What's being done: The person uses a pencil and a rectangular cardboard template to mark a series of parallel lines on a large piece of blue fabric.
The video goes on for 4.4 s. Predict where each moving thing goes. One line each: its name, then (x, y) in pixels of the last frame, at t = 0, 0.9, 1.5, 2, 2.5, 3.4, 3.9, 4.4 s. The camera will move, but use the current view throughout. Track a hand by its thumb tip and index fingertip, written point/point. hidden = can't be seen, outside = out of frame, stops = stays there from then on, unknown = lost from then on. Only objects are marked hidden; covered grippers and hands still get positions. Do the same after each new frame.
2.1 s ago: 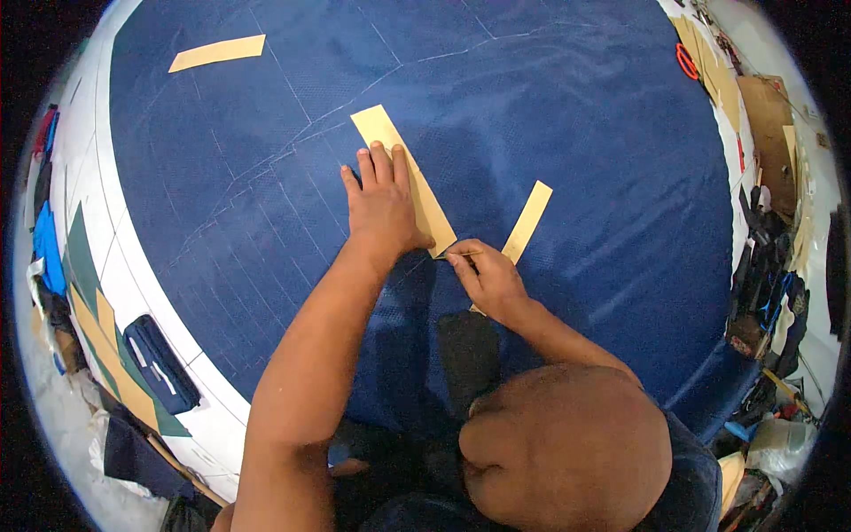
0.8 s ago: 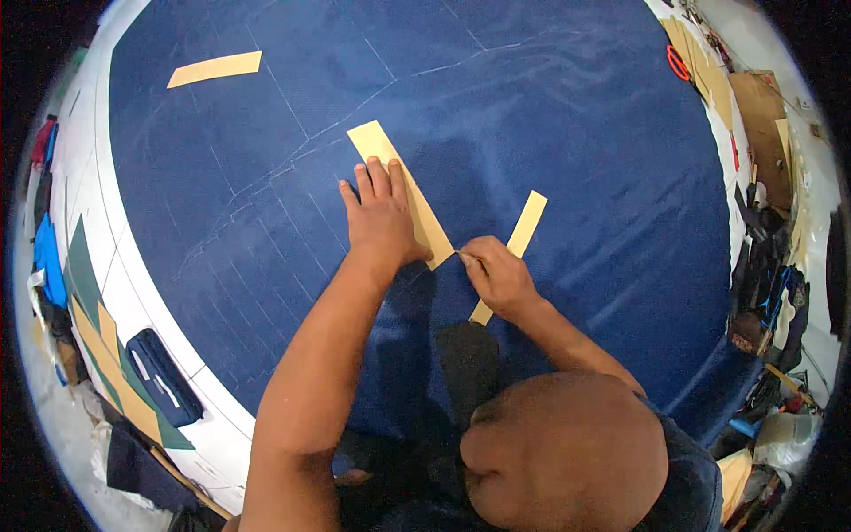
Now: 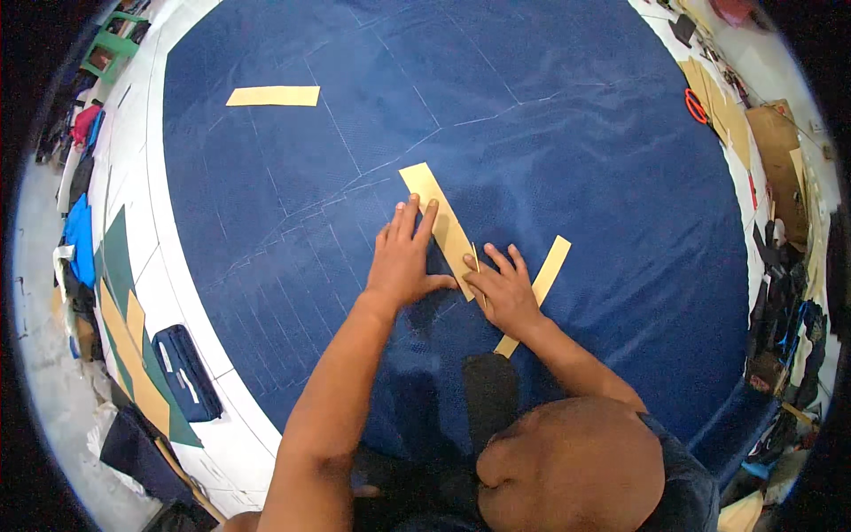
wide rectangular cardboard template: (444, 230) (475, 214) (475, 214) (475, 214) (464, 221) stops
thin pencil: (476, 263) (561, 290) (578, 267) (521, 227) (487, 233) stops
narrow cardboard strip: (536, 295) (557, 298) (595, 296) stops
left hand: (446, 284)/(427, 201) (334, 244)/(331, 236) (394, 239)/(386, 223) (434, 267)/(421, 231) (460, 239)/(437, 186) (453, 238)/(429, 182) (458, 249)/(430, 182) (459, 256)/(429, 181)
right hand: (476, 284)/(468, 272) (542, 309)/(546, 291) (565, 275)/(571, 253) (508, 244)/(507, 224) (489, 261)/(481, 243) (484, 258)/(478, 239) (488, 265)/(482, 238) (486, 267)/(480, 241)

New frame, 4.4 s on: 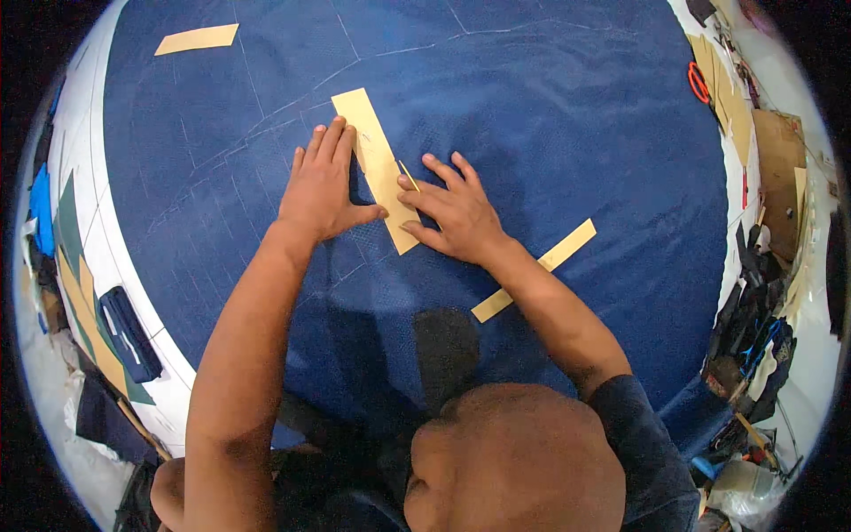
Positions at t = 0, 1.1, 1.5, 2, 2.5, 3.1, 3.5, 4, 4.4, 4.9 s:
wide rectangular cardboard template: (378, 169) (376, 168) (375, 169) (376, 168) (379, 166) (393, 163) (393, 160) (381, 168) stops
thin pencil: (412, 182) (409, 179) (408, 179) (409, 178) (412, 177) (432, 172) (430, 167) (422, 175) (416, 182) (415, 182)
right hand: (406, 223)/(401, 192) (405, 222)/(400, 190) (404, 222)/(400, 192) (404, 221)/(401, 190) (406, 220)/(402, 189) (422, 213)/(420, 188) (422, 205)/(420, 182) unknown

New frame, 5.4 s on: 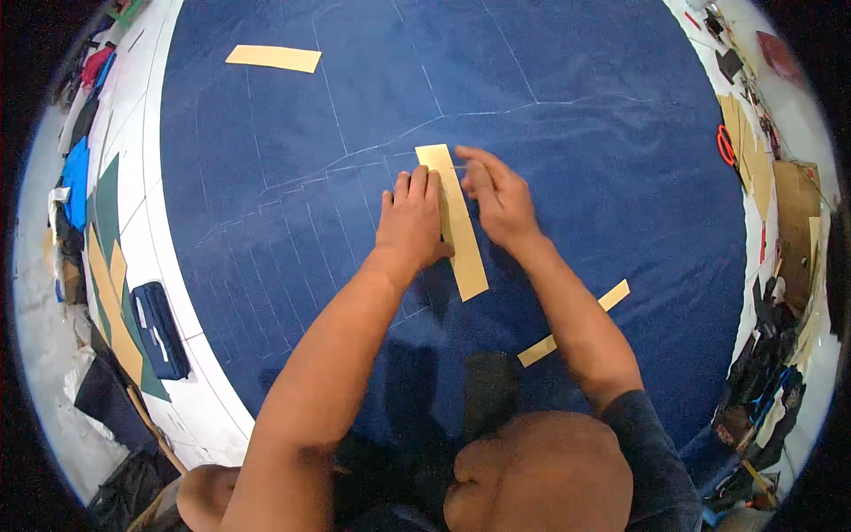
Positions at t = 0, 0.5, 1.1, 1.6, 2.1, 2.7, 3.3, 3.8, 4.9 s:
thin pencil: (460, 166) (428, 147) (429, 142) (441, 144) (452, 140) (464, 201) (481, 265) (483, 285) (472, 297)
left hand: (445, 247)/(433, 169) (447, 246)/(432, 166) (446, 244)/(434, 166) (446, 248)/(434, 166) (444, 247)/(439, 159) (444, 245)/(440, 157) stops
right hand: (465, 170)/(461, 153) (427, 141)/(426, 137) (425, 137)/(425, 136) (443, 139)/(439, 135) (452, 136)/(449, 132) (465, 196)/(464, 187) (485, 262)/(480, 250) (488, 288)/(486, 279) (470, 298)/(471, 290)

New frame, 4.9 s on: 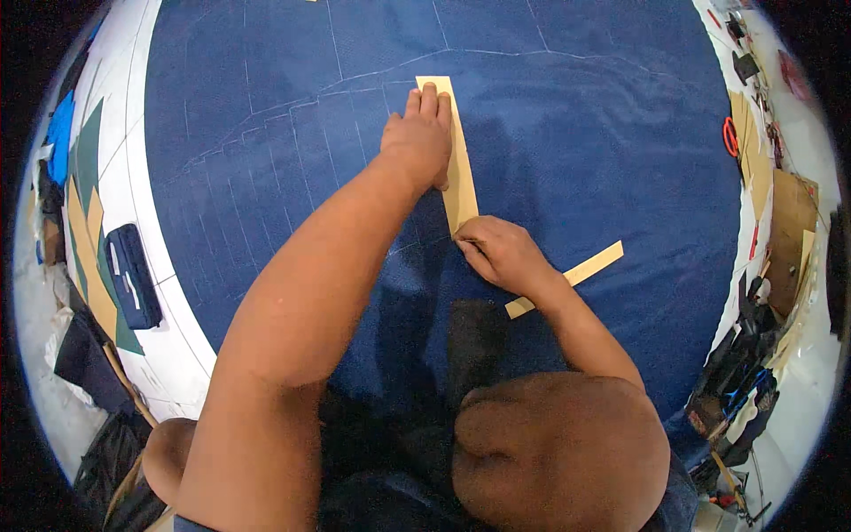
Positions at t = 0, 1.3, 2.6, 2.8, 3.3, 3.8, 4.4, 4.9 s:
wide rectangular cardboard template: (452, 154) (451, 158) (448, 157) (443, 156) (466, 157) stops
thin pencil: (461, 239) (493, 233) (497, 241) (525, 221) (490, 216) (504, 212) (501, 208) (505, 214)
left hand: (438, 181)/(441, 90) (437, 182)/(440, 90) (433, 179)/(438, 88) (428, 179)/(435, 90) (455, 176)/(457, 113) (466, 163)/(456, 104) (454, 162)/(446, 106) (457, 161)/(448, 104)
right hand: (460, 240)/(461, 232) (479, 231)/(481, 225) (489, 237)/(486, 229) (524, 223)/(518, 213) (477, 216)/(479, 200) (491, 210)/(490, 196) (487, 211)/(489, 194) (488, 220)/(493, 201)

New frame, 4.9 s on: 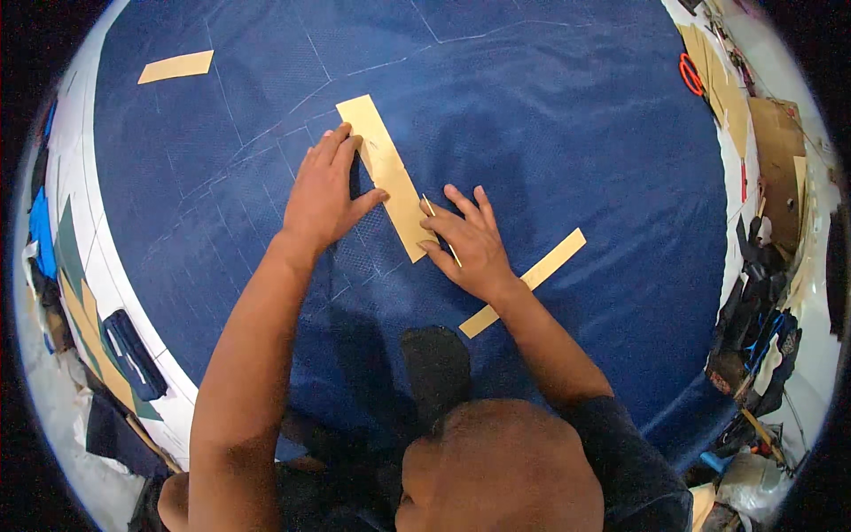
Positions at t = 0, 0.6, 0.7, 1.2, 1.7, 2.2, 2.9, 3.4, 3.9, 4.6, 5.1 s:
thin pencil: (441, 230) (440, 232) (439, 232) (439, 232) (438, 232) (438, 232) (348, 94) (344, 92) (349, 87) (378, 86) (386, 86)

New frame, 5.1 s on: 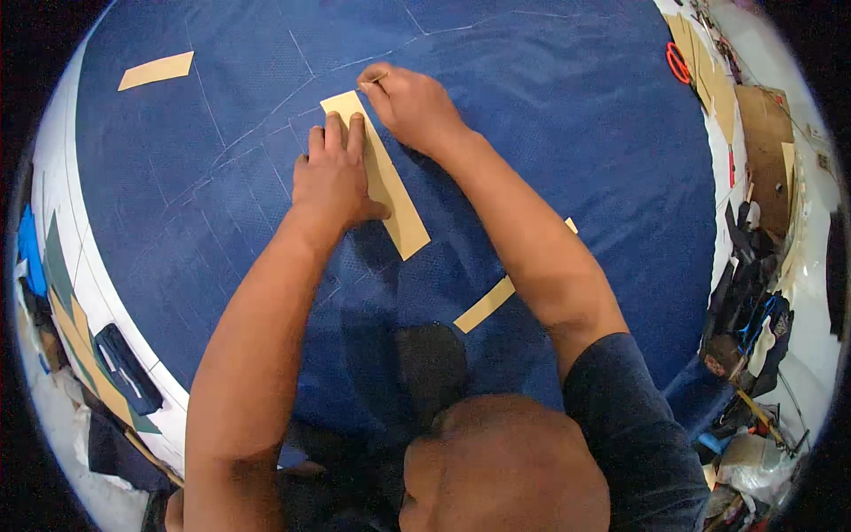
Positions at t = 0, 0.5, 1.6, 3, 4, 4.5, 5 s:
thin pencil: (371, 81) (377, 127) (433, 238) (409, 255) (418, 257) (441, 241) (464, 213)
right hand: (362, 82)/(364, 77) (376, 129)/(379, 121) (432, 235)/(430, 226) (407, 261)/(405, 249) (414, 257)/(417, 248) (431, 242)/(434, 233) (453, 230)/(453, 215)

